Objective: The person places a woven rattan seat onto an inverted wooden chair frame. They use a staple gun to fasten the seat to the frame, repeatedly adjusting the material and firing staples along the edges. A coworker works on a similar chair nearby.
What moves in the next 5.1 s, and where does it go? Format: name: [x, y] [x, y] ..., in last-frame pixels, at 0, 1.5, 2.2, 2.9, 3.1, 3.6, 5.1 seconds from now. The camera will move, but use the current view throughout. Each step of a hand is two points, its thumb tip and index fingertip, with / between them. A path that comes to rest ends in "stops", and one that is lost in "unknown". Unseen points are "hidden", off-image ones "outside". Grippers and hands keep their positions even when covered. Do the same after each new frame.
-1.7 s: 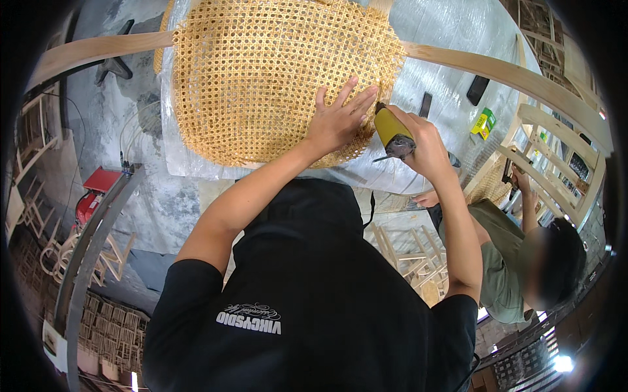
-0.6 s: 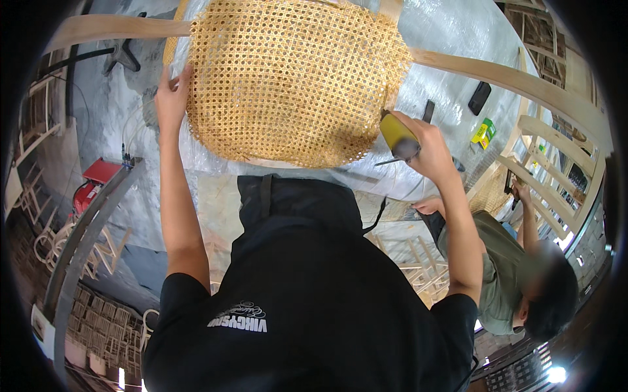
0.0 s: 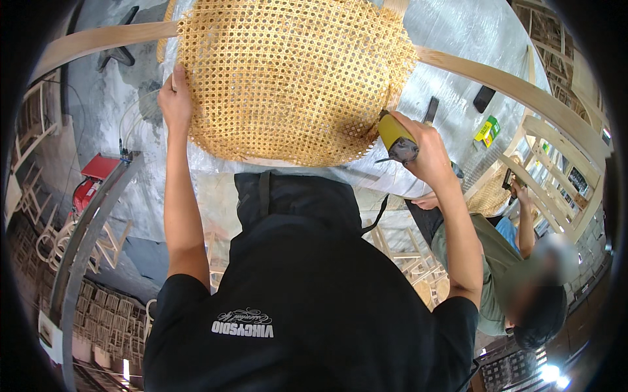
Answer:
yellow pneumatic staple gun: [397, 136] [392, 148] [387, 155] [380, 192] [374, 197] [415, 112] [405, 128]
left hand: [182, 64]/[184, 78] [183, 59]/[184, 70] [184, 58]/[180, 67] [183, 55]/[184, 64] [178, 54]/[183, 66] [177, 58]/[188, 69] [201, 84]/[177, 78]
right hand: [398, 149]/[393, 110] [397, 155]/[386, 120] [388, 159]/[384, 129] [371, 192]/[384, 169] [363, 195]/[379, 178] [397, 108]/[429, 93] [411, 128]/[425, 124]

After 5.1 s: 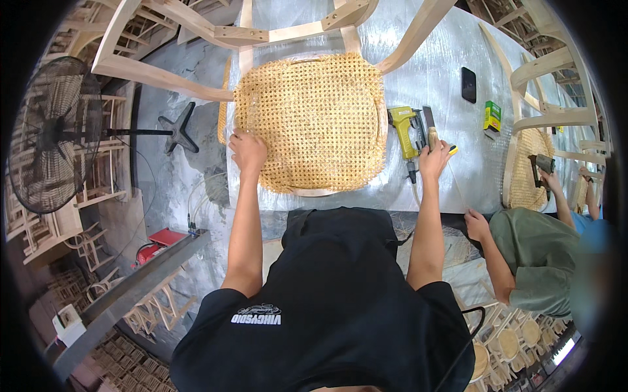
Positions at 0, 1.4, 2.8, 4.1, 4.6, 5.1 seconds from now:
wooden-handled flat chisel: [432, 130] [382, 135] [253, 114] [230, 122] [241, 128] [240, 130]
left hand: [254, 134]/[237, 131] [251, 127]/[241, 133] [245, 131]/[245, 129] [247, 110]/[268, 108] stops
right hand: [427, 143]/[437, 134] [393, 155]/[388, 144] [266, 121]/[272, 118] [247, 132]/[261, 132] [260, 132]/[270, 130] [256, 140]/[269, 138]

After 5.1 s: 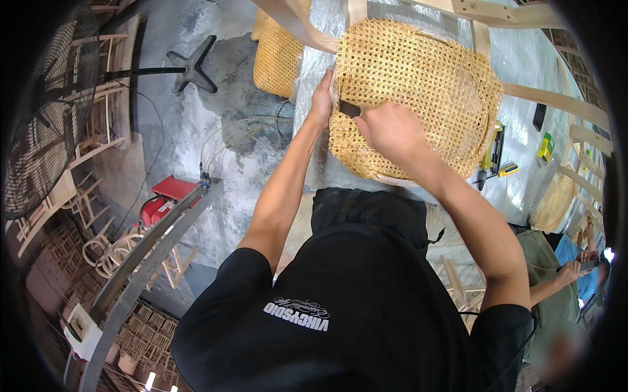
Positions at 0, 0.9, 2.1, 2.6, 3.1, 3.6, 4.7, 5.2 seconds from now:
wooden-handled flat chisel: [356, 112] [369, 96] [368, 93] [372, 93] [376, 93] [380, 130] hidden [358, 125]
left hand: [327, 69]/[346, 70] [324, 68]/[343, 69] [330, 56]/[347, 58] [331, 58]/[349, 60] [329, 58]/[346, 59] [321, 72]/[346, 76] [323, 83]/[350, 81] [320, 80]/[341, 81]
right hand: [359, 121]/[371, 120] [371, 99]/[376, 98] [370, 94]/[381, 100] [347, 84]/[361, 90] [375, 102]/[380, 97] [384, 144]/[388, 128] [356, 132]/[355, 133] [366, 139]/[371, 134]

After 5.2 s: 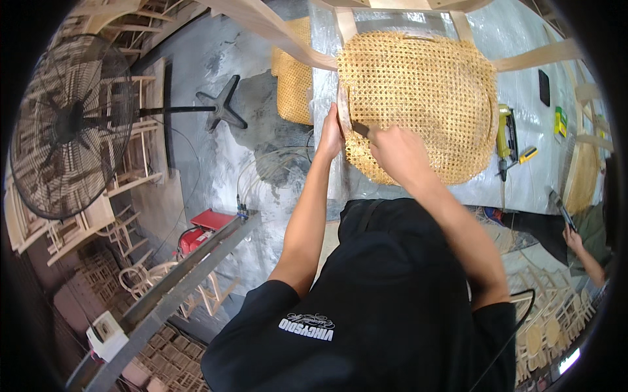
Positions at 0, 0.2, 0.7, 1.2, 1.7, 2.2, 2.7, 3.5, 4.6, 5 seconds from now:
wooden-handled flat chisel: [367, 132] [402, 131] [477, 163] [491, 185] [498, 180] [507, 181] [507, 189] [488, 178] [374, 101] [364, 95]
left hand: [330, 100]/[350, 100] [335, 108]/[342, 108] [353, 109]/[345, 107] [350, 102]/[331, 85] [473, 137]/[478, 114] [483, 136]/[482, 116] [434, 128]/[429, 107] [427, 128]/[425, 111] [332, 91]/[348, 94] [339, 84]/[347, 85]
right hand: [376, 144]/[380, 139] [408, 145]/[413, 139] [474, 170]/[481, 159] [489, 194]/[496, 185] [498, 189]/[505, 181] [505, 189]/[512, 182] [506, 195]/[511, 188] [486, 185]/[493, 177] [380, 112]/[379, 95] [369, 103]/[374, 98]

